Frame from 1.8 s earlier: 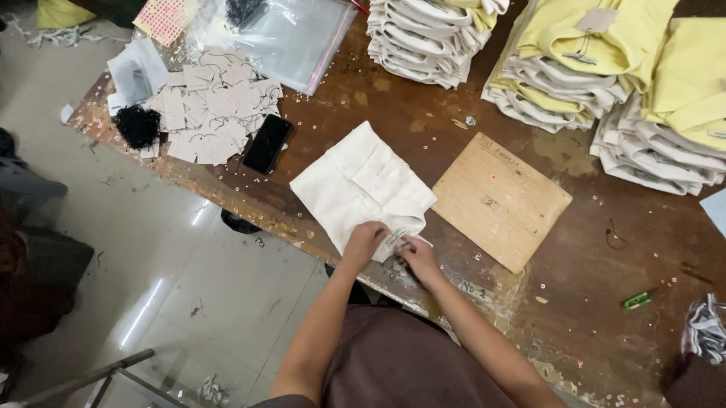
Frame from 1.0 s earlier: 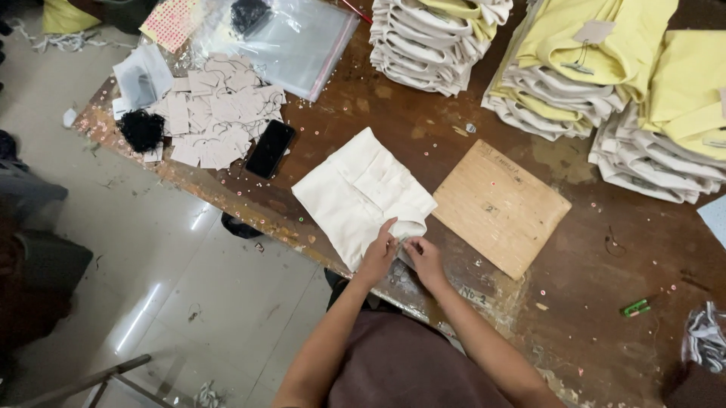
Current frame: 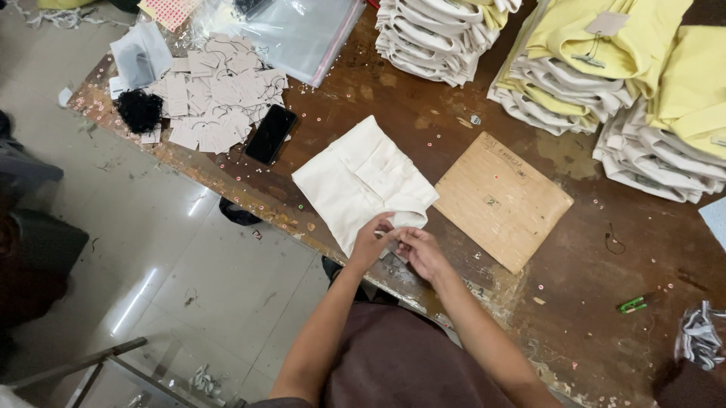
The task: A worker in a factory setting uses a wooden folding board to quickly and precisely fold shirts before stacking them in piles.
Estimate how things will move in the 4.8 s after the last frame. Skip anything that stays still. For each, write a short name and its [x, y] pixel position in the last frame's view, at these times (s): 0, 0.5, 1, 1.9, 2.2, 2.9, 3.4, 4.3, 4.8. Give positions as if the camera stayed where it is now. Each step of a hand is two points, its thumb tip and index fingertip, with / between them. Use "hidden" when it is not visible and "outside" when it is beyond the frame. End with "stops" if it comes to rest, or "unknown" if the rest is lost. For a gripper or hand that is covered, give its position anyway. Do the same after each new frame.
cream collared shirt: [365, 184] [364, 178] [358, 176] outside [628, 45] stops
cream collared shirt: hidden hidden hidden hidden hidden outside outside outside [289, 290]
paper hang tag with string: [399, 246] [388, 216] [380, 193] [666, 43] [666, 30] hidden hidden hidden hidden
left hand: [402, 232]/[395, 215] [371, 235]/[366, 214] [355, 207]/[322, 209] outside [544, 53]/[535, 49] [237, 300]/[228, 284] outside outside [183, 340]/[186, 346]
right hand: [400, 235]/[398, 232] [407, 225]/[408, 226] [387, 168]/[400, 171] outside/[693, 13] [678, 94]/[676, 100] [274, 281]/[272, 268] outside outside [375, 356]/[379, 353]

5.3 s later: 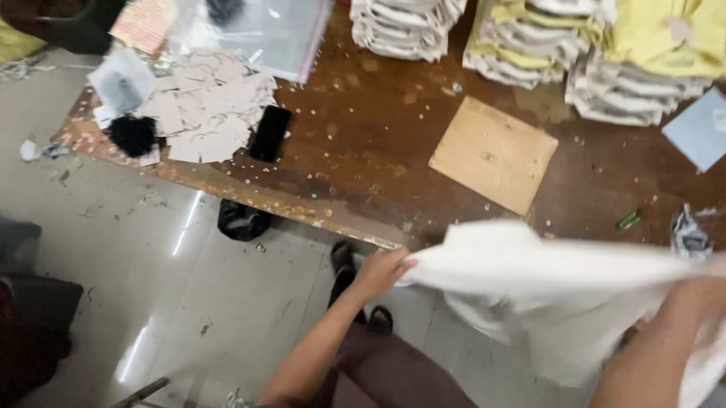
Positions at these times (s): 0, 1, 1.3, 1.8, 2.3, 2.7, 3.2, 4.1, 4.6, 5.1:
cream collared shirt: [556, 289] [424, 180] [426, 177] [436, 172] [421, 169] [421, 169] [421, 169] [432, 189] [439, 155] [433, 174]
wooden folding board: [493, 154] [493, 154] [493, 154] [578, 134] [606, 179] [339, 159] [330, 155] [321, 147] stops
left hand: [411, 262]/[397, 268] [400, 122]/[398, 104] [433, 132]/[435, 114] [461, 152]/[461, 135] [379, 165]/[380, 153] [280, 162]/[271, 160] [277, 164]/[266, 158] [300, 259]/[294, 262] [321, 170]/[314, 161] [327, 190]/[323, 169]
right hand: outside/[717, 287] [485, 155]/[501, 147] [567, 178]/[566, 183] [565, 161]/[585, 169] [677, 206]/[682, 205] [391, 175]/[398, 175] [393, 206]/[400, 194] [472, 289]/[477, 287] [439, 236]/[449, 224] [474, 234]/[506, 235]

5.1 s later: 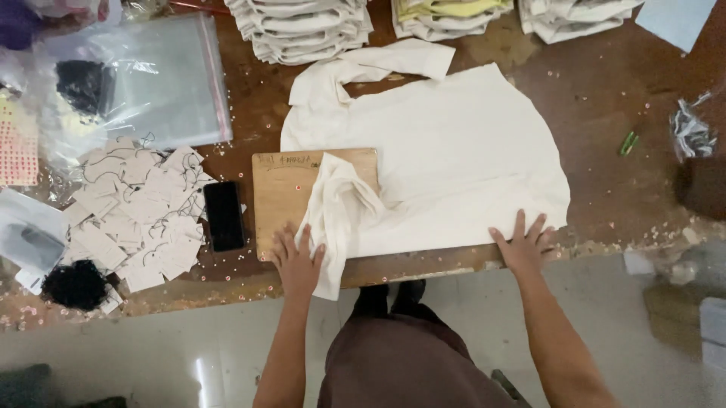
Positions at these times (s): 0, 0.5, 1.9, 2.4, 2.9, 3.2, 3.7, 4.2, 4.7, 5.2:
cream collared shirt: [420, 170] [425, 159] [428, 154] [425, 147] [429, 167] [429, 188] [422, 188] stops
left hand: [322, 247]/[307, 226] [331, 258]/[321, 267] [340, 193]/[335, 190] [322, 108]/[298, 98] [327, 173]/[318, 167] [339, 198]/[327, 198] [329, 203]/[319, 203] [301, 192]/[314, 184] [332, 226]/[317, 210] [378, 212]/[370, 198]
right hand: [492, 228]/[522, 212] [416, 259]/[415, 224] [535, 183]/[525, 157] [476, 77]/[469, 64] [528, 147]/[525, 138] [542, 174]/[538, 167] [407, 74]/[410, 95] [445, 249]/[445, 225] [322, 164]/[322, 143] [417, 165]/[410, 148]

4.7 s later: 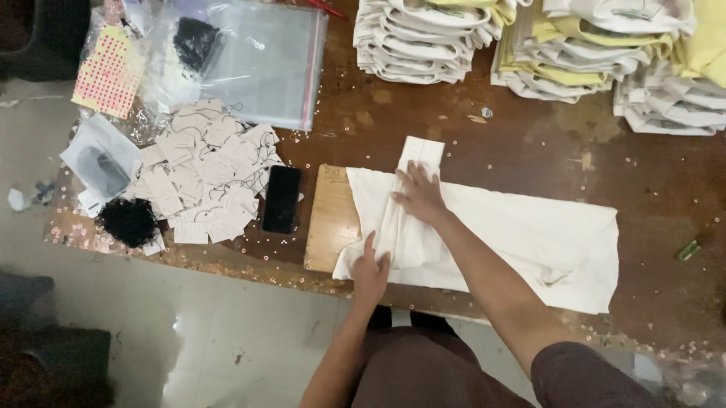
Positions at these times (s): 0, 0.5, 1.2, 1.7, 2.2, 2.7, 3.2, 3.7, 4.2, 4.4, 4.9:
cream collared shirt: [471, 238] [480, 236] [503, 249] [477, 244] [484, 247] [475, 241] [484, 243] [446, 234] [395, 230] [392, 224] [425, 243]
wooden folding board: [331, 215] [331, 215] [331, 215] [331, 215] [331, 215] [331, 215] [331, 215] [331, 215] [331, 215] [336, 210] [490, 282]
left hand: [385, 253]/[373, 232] [431, 254]/[429, 238] [622, 335]/[605, 300] [590, 302]/[569, 300] [564, 310]/[542, 306] [609, 298]/[606, 273] [600, 302]/[591, 272] [477, 267]/[479, 247] [344, 271]/[339, 274] [341, 267]/[338, 269] [412, 321]/[417, 322]
right hand: [392, 192]/[397, 171] [480, 220]/[476, 202] [624, 248]/[634, 220] [575, 222]/[564, 222] [592, 271]/[575, 264] [576, 231]/[573, 225] [605, 274]/[590, 265] [489, 238]/[479, 233] [357, 202]/[349, 196] [391, 184]/[399, 170] [458, 192]/[445, 180]

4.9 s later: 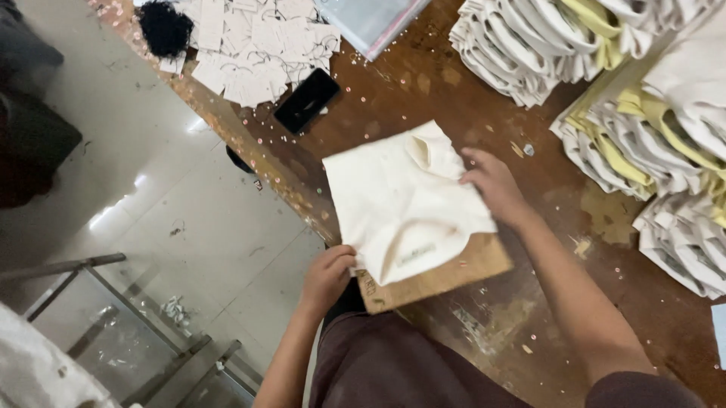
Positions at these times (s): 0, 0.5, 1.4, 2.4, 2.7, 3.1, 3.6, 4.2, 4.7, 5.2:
cream collared shirt: [406, 202] [401, 212] [417, 210] [372, 134] [373, 128] [374, 126] [374, 127] [378, 132] [381, 143] [388, 177]
wooden folding board: [437, 278] [420, 276] [479, 279] [554, 298] stops
paper hang tag with string: hidden hidden hidden hidden hidden [292, 12] [308, 74] [457, 243] [402, 238] [391, 249]
left hand: [350, 262]/[354, 263] [369, 277]/[363, 272] [402, 276]/[384, 272] [267, 106]/[265, 107] [294, 44]/[283, 28] [294, 25]/[288, 18] [319, 74]/[325, 70] [366, 207]/[377, 192] [374, 210]/[378, 208] [388, 240]/[393, 238]
right hand: [464, 176]/[459, 161] [459, 236]/[466, 231] [520, 329]/[517, 329] [356, 135]/[386, 115] [357, 128]/[388, 111] [357, 126]/[388, 108] [363, 136]/[381, 114] [462, 229]/[463, 236] [402, 243]/[400, 241] [390, 244]/[387, 239]

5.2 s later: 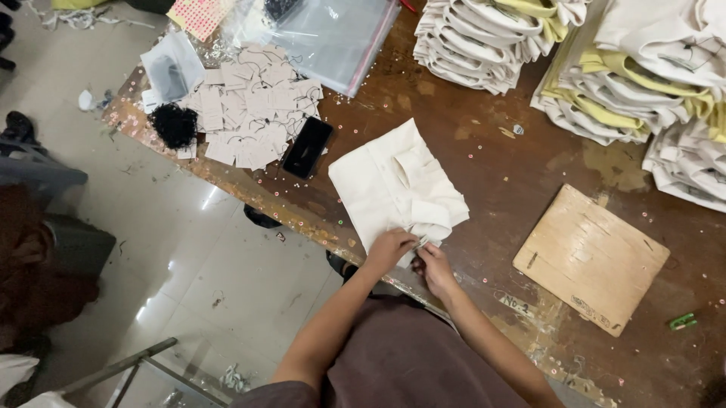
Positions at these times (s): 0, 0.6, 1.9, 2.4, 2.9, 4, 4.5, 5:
cream collared shirt: [397, 189] [399, 191] [399, 191] [399, 191] [395, 190] [413, 148] [414, 142] outside
paper hang tag with string: [420, 254] [439, 270] [430, 254] [425, 255] hidden [408, 170] [413, 151] outside
left hand: [414, 245]/[418, 242] [405, 222]/[406, 223] [426, 243]/[430, 222] [433, 245]/[433, 230] [336, 178]/[313, 160] [386, 166]/[363, 154] [397, 148]/[386, 129] outside
right hand: [418, 250]/[413, 246] [443, 274]/[437, 268] [433, 246]/[431, 243] [432, 250]/[428, 246] [439, 263]/[439, 264] [452, 157]/[466, 146] [447, 128]/[449, 132] unknown

